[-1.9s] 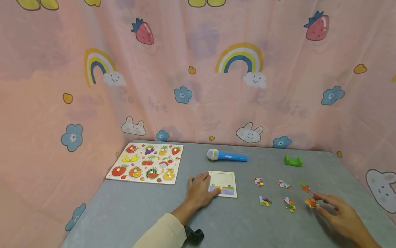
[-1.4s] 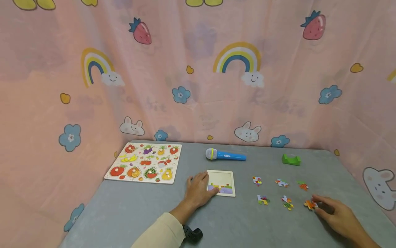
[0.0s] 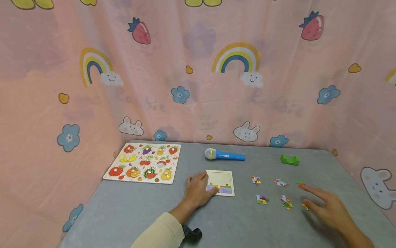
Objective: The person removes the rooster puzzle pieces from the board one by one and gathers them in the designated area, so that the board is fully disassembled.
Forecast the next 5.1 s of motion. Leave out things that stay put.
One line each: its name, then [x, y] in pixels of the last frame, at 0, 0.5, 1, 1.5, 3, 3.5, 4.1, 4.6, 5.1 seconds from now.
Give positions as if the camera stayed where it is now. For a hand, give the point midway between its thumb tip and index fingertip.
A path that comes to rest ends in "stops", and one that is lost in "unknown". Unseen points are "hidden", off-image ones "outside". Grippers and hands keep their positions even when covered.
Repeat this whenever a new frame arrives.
right hand: [305, 193] [281, 184] [258, 177] [242, 175] [218, 183] stops

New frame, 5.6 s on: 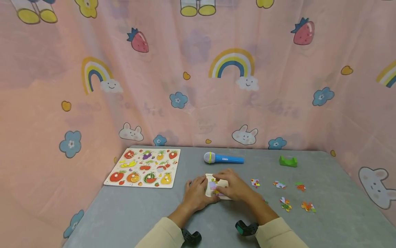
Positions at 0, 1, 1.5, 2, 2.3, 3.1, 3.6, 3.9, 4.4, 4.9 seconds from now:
purple and yellow corner jigsaw piece: [213, 185] [246, 190] [261, 201] [267, 214] [266, 220] [266, 225] stops
right hand: [220, 181] [251, 188] [268, 200] [273, 213] [273, 218] [271, 223] [266, 209] [257, 202] [243, 191] [231, 183]

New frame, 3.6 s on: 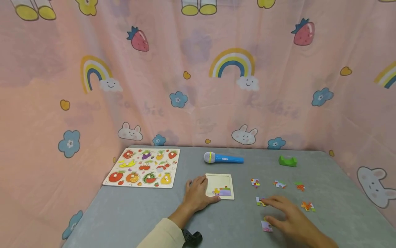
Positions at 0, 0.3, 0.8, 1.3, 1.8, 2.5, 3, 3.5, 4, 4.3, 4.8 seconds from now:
right hand: [267, 209] [258, 202] [244, 191] [232, 183] [227, 182] [226, 189] stops

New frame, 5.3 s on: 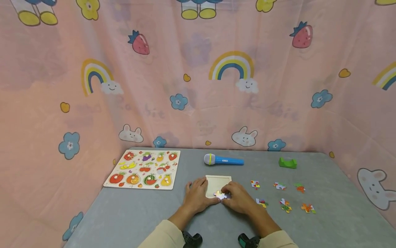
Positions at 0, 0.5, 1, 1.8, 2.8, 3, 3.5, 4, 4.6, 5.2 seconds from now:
yellow and purple edge jigsaw piece: [220, 195] [222, 191] [231, 187] [254, 194] [286, 211] [289, 216] [292, 226] [293, 228] stops
right hand: [226, 196] [228, 191] [237, 187] [261, 194] [292, 211] [294, 216] [296, 224] [296, 226] [290, 209] [268, 197]

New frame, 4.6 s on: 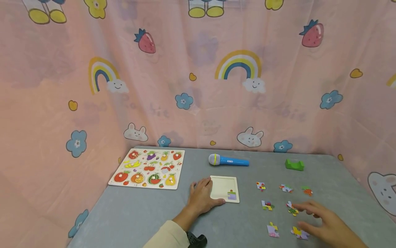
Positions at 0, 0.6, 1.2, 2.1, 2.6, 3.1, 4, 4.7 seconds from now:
right hand: [297, 213] [275, 200] [258, 191] [238, 187] [236, 189] [235, 193] [236, 194] [239, 187]

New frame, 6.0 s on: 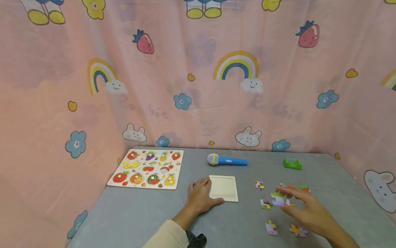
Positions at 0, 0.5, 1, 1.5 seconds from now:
purple and green corner jigsaw piece: [278, 199] [300, 211] [317, 220] [325, 229]
right hand: [280, 196] [303, 208] [319, 215] [326, 226]

